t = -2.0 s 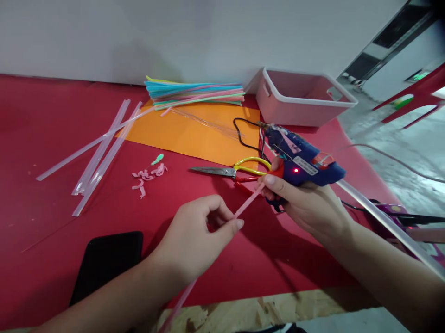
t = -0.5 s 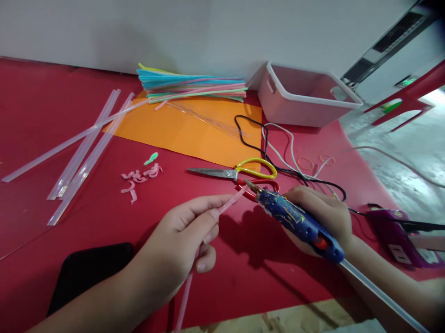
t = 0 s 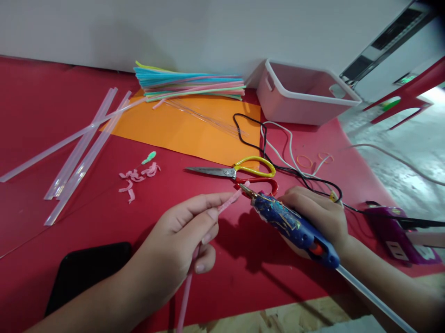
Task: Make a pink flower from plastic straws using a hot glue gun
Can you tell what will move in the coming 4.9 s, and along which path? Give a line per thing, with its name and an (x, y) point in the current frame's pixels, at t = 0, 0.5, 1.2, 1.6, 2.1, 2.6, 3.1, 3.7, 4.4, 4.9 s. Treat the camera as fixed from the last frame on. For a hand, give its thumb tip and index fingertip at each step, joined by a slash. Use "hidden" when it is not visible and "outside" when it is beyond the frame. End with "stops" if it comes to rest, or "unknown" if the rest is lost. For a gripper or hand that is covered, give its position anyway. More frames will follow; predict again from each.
blue hot glue gun: (292, 226) (294, 228) (294, 236) (292, 236) (296, 234) (291, 236) (288, 245) (291, 240) (292, 240) (301, 245)
pink plastic straw strip: (220, 209) (220, 209) (221, 209) (221, 209) (222, 209) (223, 210) (227, 213) stops
left hand: (220, 209)/(233, 202) (221, 209)/(232, 198) (222, 208)/(233, 197) (223, 209)/(233, 197) (225, 207)/(234, 197) (226, 210)/(231, 201) (228, 212)/(234, 205) stops
right hand: (276, 219)/(276, 214) (279, 219)/(278, 215) (280, 222)/(278, 221) (280, 221)/(275, 222) (280, 218)/(276, 219) (278, 219)/(275, 221) (275, 226)/(270, 225) (276, 222)/(274, 225) (278, 221)/(275, 225) (283, 223)/(279, 227)

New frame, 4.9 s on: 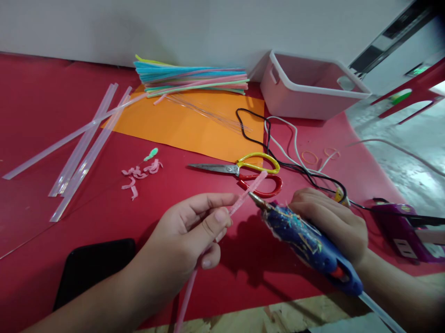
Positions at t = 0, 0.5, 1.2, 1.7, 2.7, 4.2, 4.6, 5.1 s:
blue hot glue gun: (307, 243) (297, 241) (268, 207) (267, 236) (267, 236) (302, 232) (289, 234) (293, 233)
pink plastic straw strip: (232, 211) (233, 212) (214, 192) (249, 232) (264, 247) (218, 201) (223, 208) (224, 211)
left hand: (233, 210)/(236, 205) (233, 212)/(235, 207) (220, 195)/(218, 195) (253, 239)/(253, 237) (268, 256)/(259, 263) (223, 202)/(222, 200) (227, 212)/(229, 201) (225, 214)/(232, 202)
right hand: (288, 220)/(284, 225) (283, 223)/(279, 225) (293, 212)/(272, 196) (290, 210)/(280, 203) (275, 227)/(278, 235) (281, 227)/(283, 211) (278, 236)/(274, 218) (280, 241)/(274, 219)

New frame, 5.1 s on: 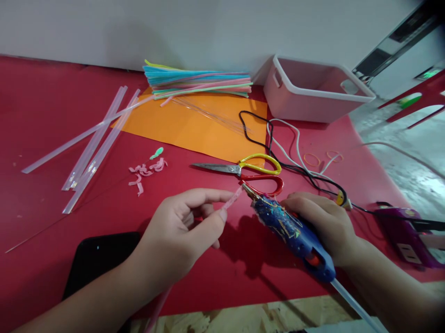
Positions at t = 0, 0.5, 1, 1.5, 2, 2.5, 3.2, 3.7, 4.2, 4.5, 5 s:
blue hot glue gun: (292, 232) (295, 234) (295, 235) (294, 237) (294, 240) (298, 237) (292, 253) (295, 243) (297, 250) (312, 258) (301, 249)
left hand: (226, 210)/(233, 199) (226, 212)/(234, 200) (224, 211)/(233, 198) (225, 208)/(234, 198) (225, 208)/(233, 200) (226, 207)/(233, 199) (230, 210)/(235, 198) (230, 211)/(235, 201) (229, 212)/(237, 202) (235, 213)/(240, 203) (235, 212)/(240, 202)
right hand: (279, 239)/(274, 218) (283, 240)/(279, 224) (282, 234)/(279, 225) (283, 236)/(280, 226) (284, 233)/(281, 227) (285, 238)/(282, 224) (284, 243)/(277, 231) (286, 244)/(281, 226) (285, 237)/(283, 232) (294, 232)/(291, 234) (288, 233)/(283, 229)

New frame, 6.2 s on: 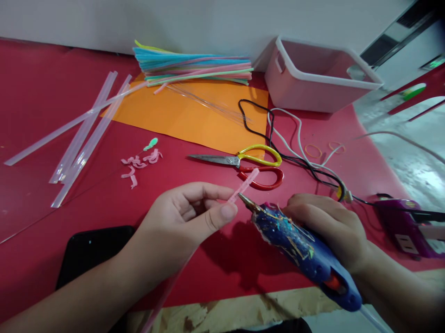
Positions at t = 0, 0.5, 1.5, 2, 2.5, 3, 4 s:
blue hot glue gun: (303, 250) (304, 228) (297, 239) (297, 249) (311, 230) (306, 230) (304, 230)
left hand: (241, 204)/(234, 200) (232, 203)/(232, 197) (233, 204)/(236, 188) (236, 204)/(238, 190) (236, 204)/(239, 192) (230, 201)/(238, 183) (234, 204)/(238, 183)
right hand: (287, 229)/(282, 228) (295, 215)/(291, 213) (286, 226)/(281, 223) (286, 228)/(277, 227) (298, 209)/(295, 213) (297, 211)/(295, 214) (294, 214)/(290, 216)

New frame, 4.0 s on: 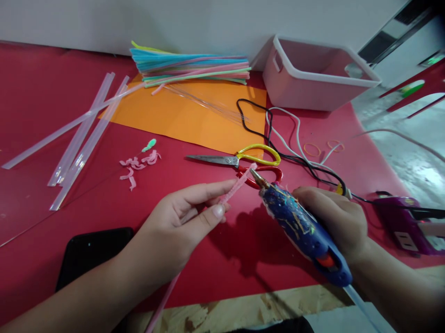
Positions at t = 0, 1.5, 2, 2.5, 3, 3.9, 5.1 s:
blue hot glue gun: (303, 229) (295, 243) (299, 235) (295, 237) (293, 237) (291, 243) (293, 246)
pink plastic straw strip: (222, 203) (228, 205) (227, 204) (226, 201) (227, 201) stops
left hand: (233, 204)/(237, 183) (237, 206)/(234, 190) (237, 206)/(237, 197) (230, 205)/(233, 196) (229, 204)/(229, 202) (234, 205)/(234, 201) (234, 204)/(233, 199)
right hand: (293, 214)/(290, 216) (285, 226)/(280, 225) (288, 220)/(283, 217) (287, 227)/(279, 218) (283, 227)/(278, 220) (281, 227)/(276, 224) (283, 225)/(278, 228)

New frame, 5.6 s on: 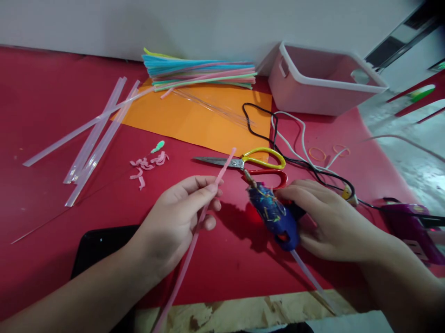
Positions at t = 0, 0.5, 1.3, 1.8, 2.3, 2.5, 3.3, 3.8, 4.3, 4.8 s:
blue hot glue gun: (275, 216) (268, 231) stops
pink plastic straw strip: (216, 184) (243, 208) (259, 241) (256, 239) (256, 238) (257, 238) (258, 236) (257, 238) (248, 214) (242, 213)
left hand: (221, 187)/(219, 187) (245, 212)/(239, 217) (248, 240)/(253, 246) (246, 240)/(247, 250) (246, 240)/(247, 251) (246, 245)/(248, 256) (253, 251)/(248, 254) (252, 251)/(247, 256) (243, 226)/(233, 231) (245, 217)/(231, 223)
right hand: (296, 220)/(276, 205) (292, 220)/(279, 201) (265, 240)/(266, 242) (272, 235)/(273, 236) (278, 230)/(280, 232) (280, 230)/(281, 232) (289, 222)/(294, 229) (291, 220)/(296, 227) unknown

